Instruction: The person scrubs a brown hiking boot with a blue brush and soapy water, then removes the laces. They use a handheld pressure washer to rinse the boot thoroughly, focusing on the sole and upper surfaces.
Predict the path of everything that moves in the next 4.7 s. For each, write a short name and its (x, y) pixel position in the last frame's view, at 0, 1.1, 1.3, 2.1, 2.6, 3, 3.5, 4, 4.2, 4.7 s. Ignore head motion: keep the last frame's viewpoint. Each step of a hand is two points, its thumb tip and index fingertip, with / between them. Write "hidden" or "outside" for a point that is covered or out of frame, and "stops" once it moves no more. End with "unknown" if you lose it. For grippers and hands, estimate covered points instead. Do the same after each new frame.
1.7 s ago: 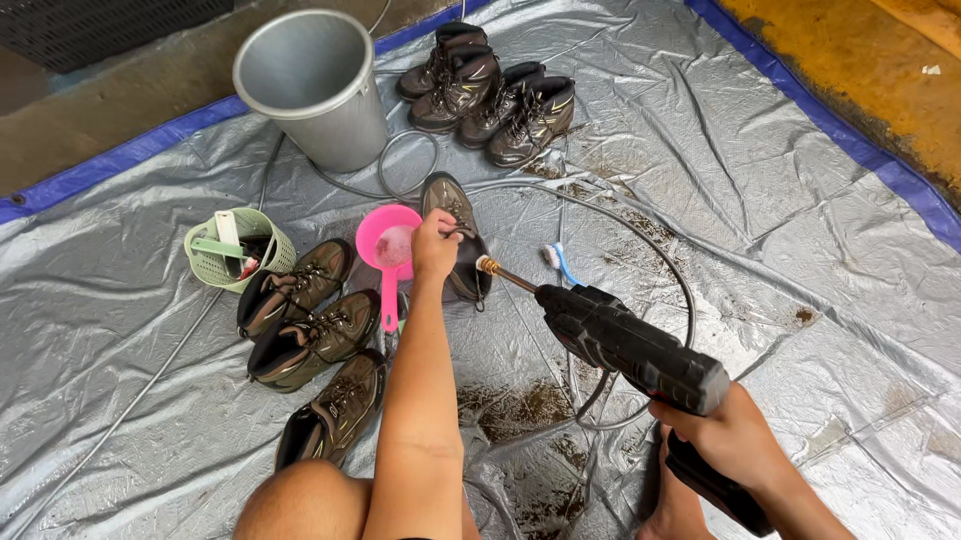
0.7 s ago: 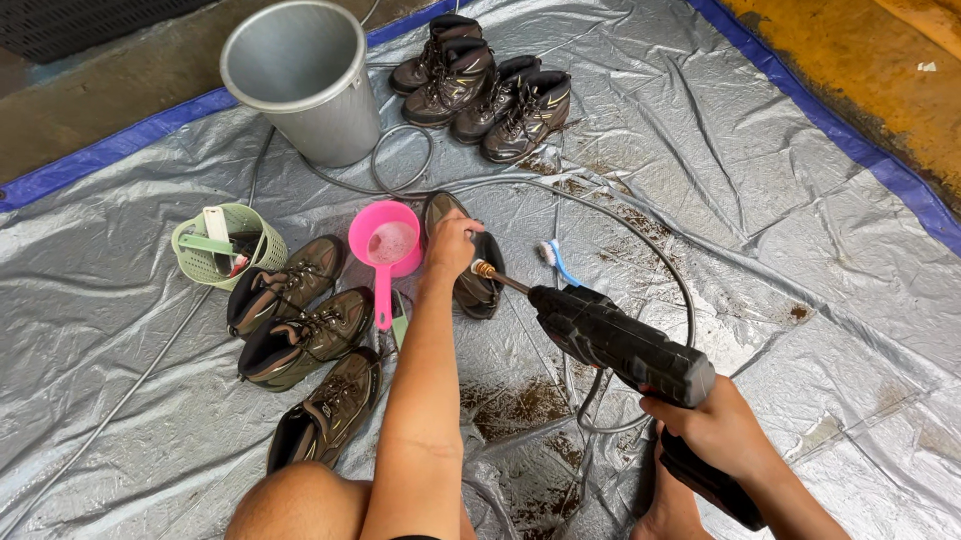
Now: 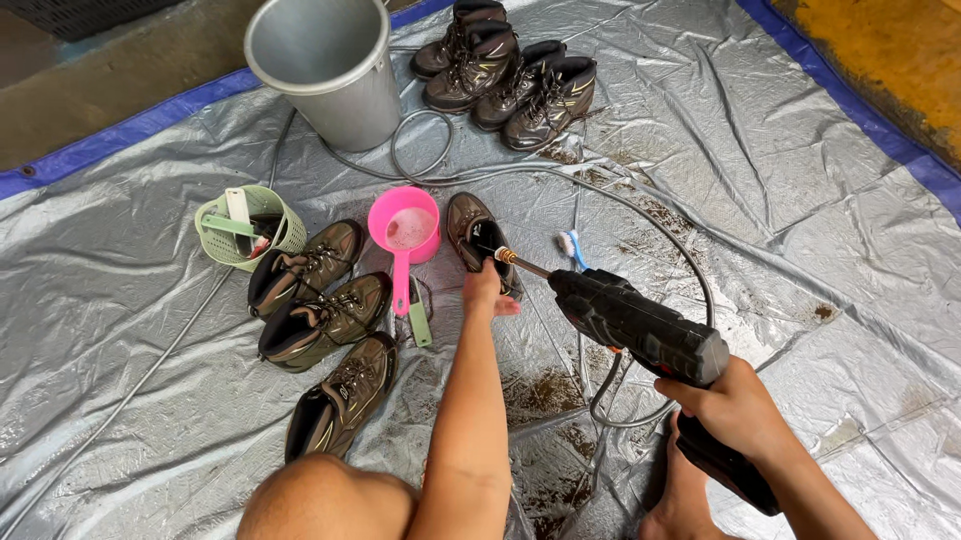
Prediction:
brown hiking boot: (479, 241) (526, 225) (523, 227) (517, 221) (511, 219) (510, 216) (513, 214) (512, 215) (512, 217) (499, 221)
black cordless pressure washer gun: (637, 324) (688, 336) (691, 336) (678, 335) (672, 328) (662, 326) (641, 325) (640, 302) (632, 283) (602, 252)
left hand: (488, 260)/(495, 287) (510, 257)/(496, 236) (509, 250)/(492, 234) (504, 241)/(483, 234) (489, 236)/(472, 238) (482, 255)/(482, 214) (499, 257)/(525, 213) (500, 247)/(513, 213) (510, 246)/(518, 215) (487, 232)/(485, 214)
right hand: (663, 390)/(678, 392) (721, 404)/(715, 391) (716, 404)/(711, 391) (706, 402)/(702, 386) (697, 396)/(705, 389) (686, 390)/(697, 388) (664, 386)/(678, 389) (658, 366)/(681, 370) (661, 343)/(681, 334) (626, 316)/(639, 305)

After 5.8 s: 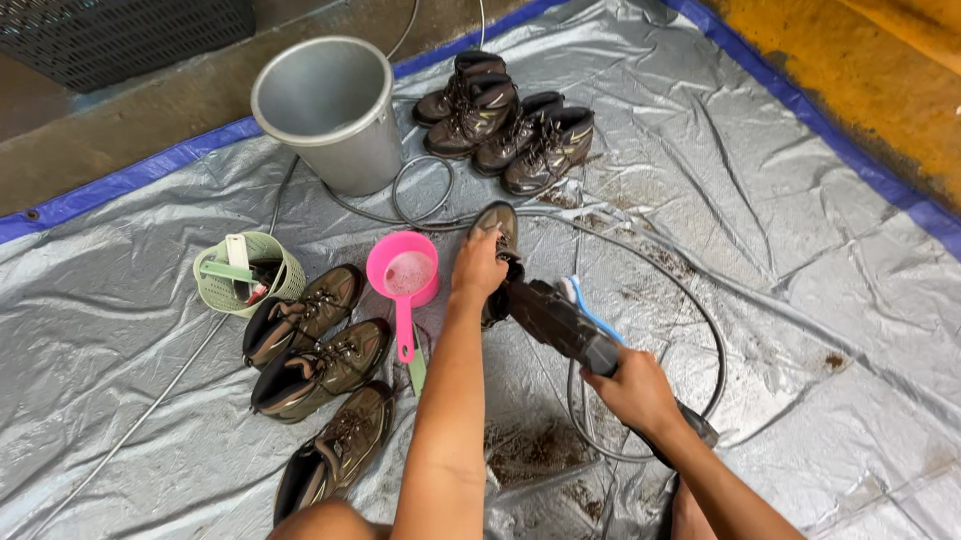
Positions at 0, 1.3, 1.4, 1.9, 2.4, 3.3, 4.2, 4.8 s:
brown hiking boot: (499, 255) (472, 266) (474, 266) (470, 265) (470, 266) (474, 265) (492, 263) (513, 264)
black cordless pressure washer gun: (565, 327) (604, 389) (612, 387) (635, 397) (645, 393) (607, 379) (615, 378) (649, 402)
left hand: (497, 260)/(498, 241) (473, 288)/(478, 281) (473, 287)/(476, 279) (468, 288)/(473, 277) (472, 290)/(473, 277) (486, 287)/(485, 274) (515, 290)/(513, 278) (525, 289)/(527, 285)
right hand: (589, 379)/(598, 371) (613, 450)/(631, 464) (618, 451)/(641, 472) (651, 463)/(676, 488) (667, 453)/(695, 475) (641, 445)/(664, 439) (656, 448)/(656, 411) (704, 473)/(703, 428)

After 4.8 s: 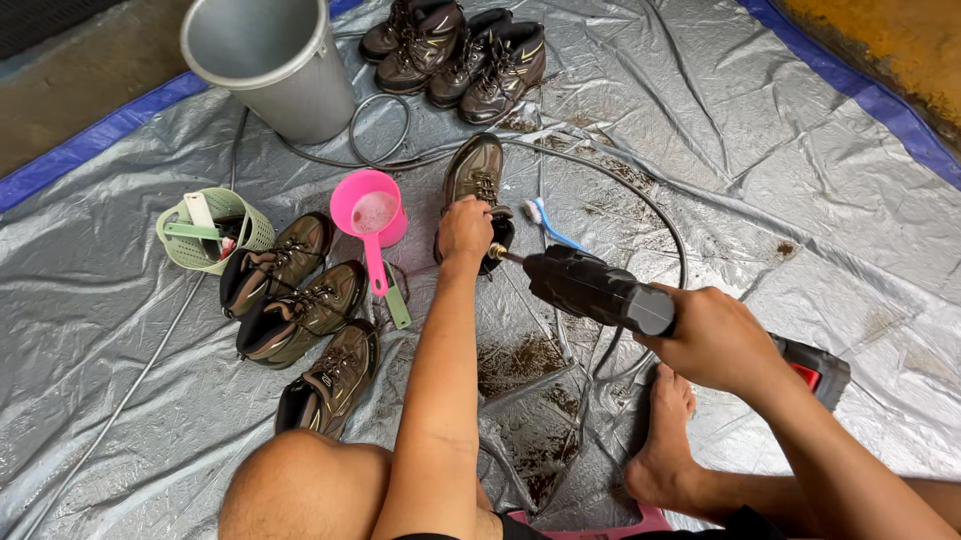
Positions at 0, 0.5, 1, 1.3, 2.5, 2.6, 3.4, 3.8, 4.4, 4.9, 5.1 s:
brown hiking boot: (475, 192) (464, 187) (440, 190) (438, 194) (480, 205) (488, 207) (447, 176) (412, 136) (416, 118) (400, 115) (399, 107)
black cordless pressure washer gun: (599, 291) (537, 296) (499, 272) (506, 250) (550, 266) (554, 270) (560, 260) (546, 231) (539, 226) (539, 224) (536, 233)
left hand: (489, 215)/(490, 211) (466, 206)/(467, 207) (450, 204)/(449, 186) (443, 203)/(434, 181) (455, 255)/(436, 215) (461, 254)/(451, 214) (463, 225)/(438, 207) (439, 196)/(403, 166) (422, 192)/(374, 140) (408, 190)/(356, 136) (406, 179)/(364, 131)
right hand: (648, 344)/(649, 309) (572, 354)/(572, 319) (531, 322)/(523, 304) (506, 298)/(521, 300) (554, 306)/(572, 326) (556, 311)/(574, 333) (555, 300)/(570, 323) (547, 281)/(559, 298) (538, 274)/(549, 295) (542, 270)/(556, 286) (545, 286)/(562, 290)

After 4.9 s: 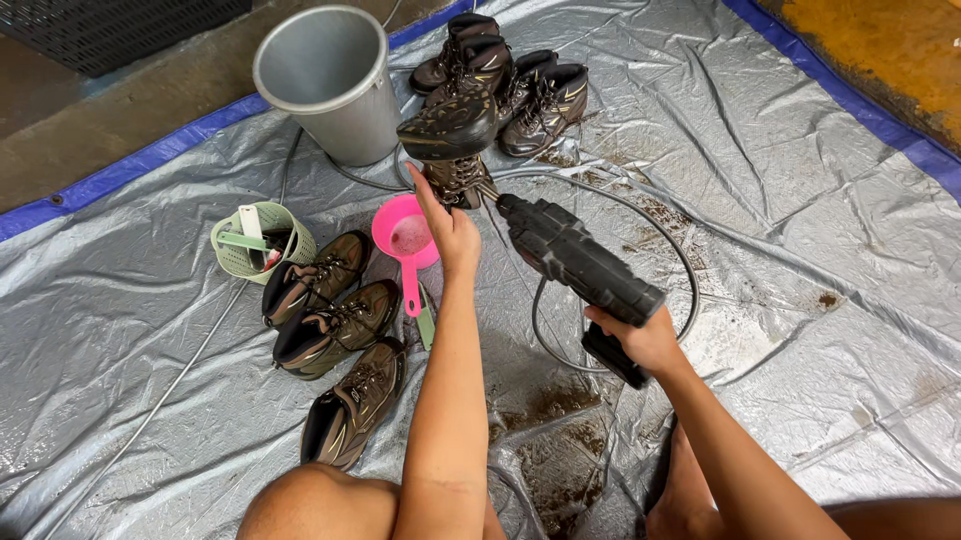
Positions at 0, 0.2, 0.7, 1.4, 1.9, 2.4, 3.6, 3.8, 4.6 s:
brown hiking boot: (451, 147) (450, 140) (458, 144) (473, 154) (469, 166) (489, 200) (487, 240) (488, 241) (493, 249)
black cordless pressure washer gun: (581, 260) (578, 267) (579, 301) (588, 307) (601, 319) (608, 327) (662, 295) stops
left hand: (452, 217)/(409, 165) (451, 207)/(416, 160) (457, 210)/(437, 179) (467, 216)/(451, 190) (467, 221)/(456, 204) (492, 237)/(478, 235) (511, 271)/(499, 266) (503, 274)/(497, 276) (475, 279)/(468, 260)
right hand: (582, 305)/(596, 321) (583, 321)/(601, 326) (625, 336)/(625, 316) (645, 344)/(632, 324) (665, 353)/(656, 331) (689, 383)/(655, 332) (698, 344)/(724, 346) (689, 340)/(721, 344) (698, 344)/(721, 339)

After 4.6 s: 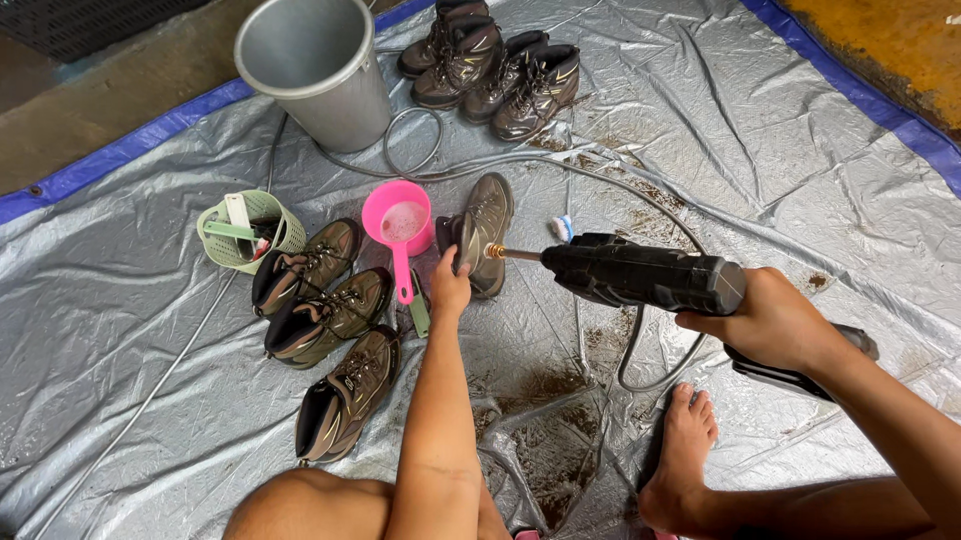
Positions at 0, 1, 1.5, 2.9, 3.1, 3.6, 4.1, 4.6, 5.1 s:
brown hiking boot: (480, 234) (489, 237) (488, 239) (492, 239) (492, 238) (496, 236) stops
black cordless pressure washer gun: (643, 276) (642, 300) (658, 299) (654, 272) (657, 272) (666, 263) (672, 243) (664, 261) (667, 248)
left hand: (464, 265)/(456, 246) (467, 275)/(466, 263) (463, 250)/(455, 237) (472, 254)/(469, 231) (474, 254)/(471, 231) (466, 251)/(485, 233) (491, 237)/(483, 229) (503, 236)/(490, 234) (508, 233)/(486, 235)
right hand: (682, 323)/(704, 318) (688, 345)/(690, 332) (697, 347)/(708, 335) (692, 321)/(718, 323) (695, 319)/(724, 322) (697, 310)/(709, 295) (714, 291)/(746, 291) (705, 306)/(732, 306) (706, 297)/(738, 298)

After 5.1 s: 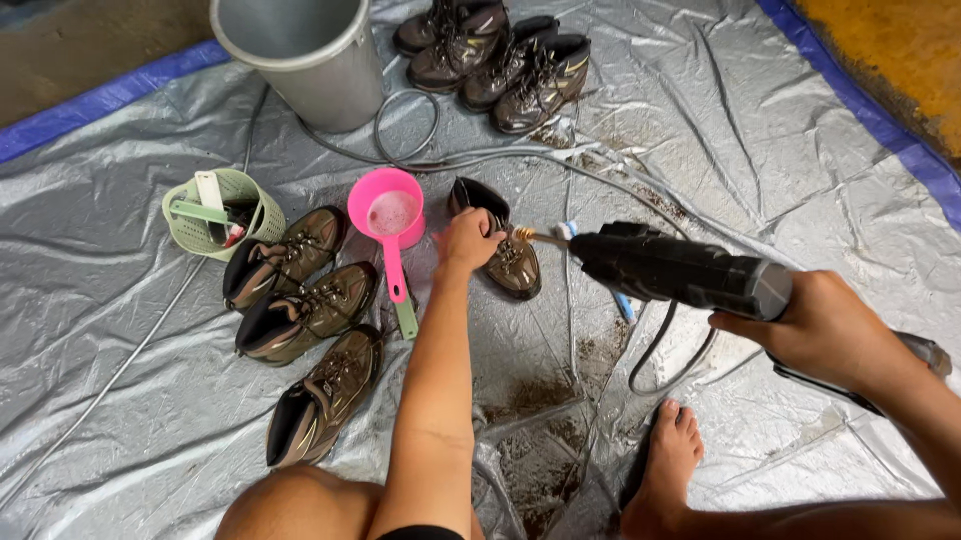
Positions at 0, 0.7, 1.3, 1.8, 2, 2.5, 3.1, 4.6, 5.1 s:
brown hiking boot: (497, 240) (497, 241) (495, 242) (496, 239) (496, 240) (495, 239) (500, 240) (483, 232) (478, 225)
black cordless pressure washer gun: (680, 270) (672, 270) (675, 277) (674, 280) (676, 301) (681, 302) (667, 291) (618, 321) (600, 334)
left hand: (504, 234)/(482, 235) (480, 229)/(482, 212) (480, 230)/(488, 222) (482, 230)/(485, 216) (482, 231)/(485, 217) (492, 247)/(485, 216) (497, 259)/(489, 211) (456, 222)/(469, 211) (473, 337)/(483, 294)
right hand: (719, 326)/(752, 330) (712, 321)/(762, 333) (716, 329)/(759, 339) (715, 334)/(760, 345) (728, 348)/(744, 335) (738, 340)/(762, 339) (705, 336)/(725, 323) (627, 376)/(645, 383) (614, 397)/(630, 393)

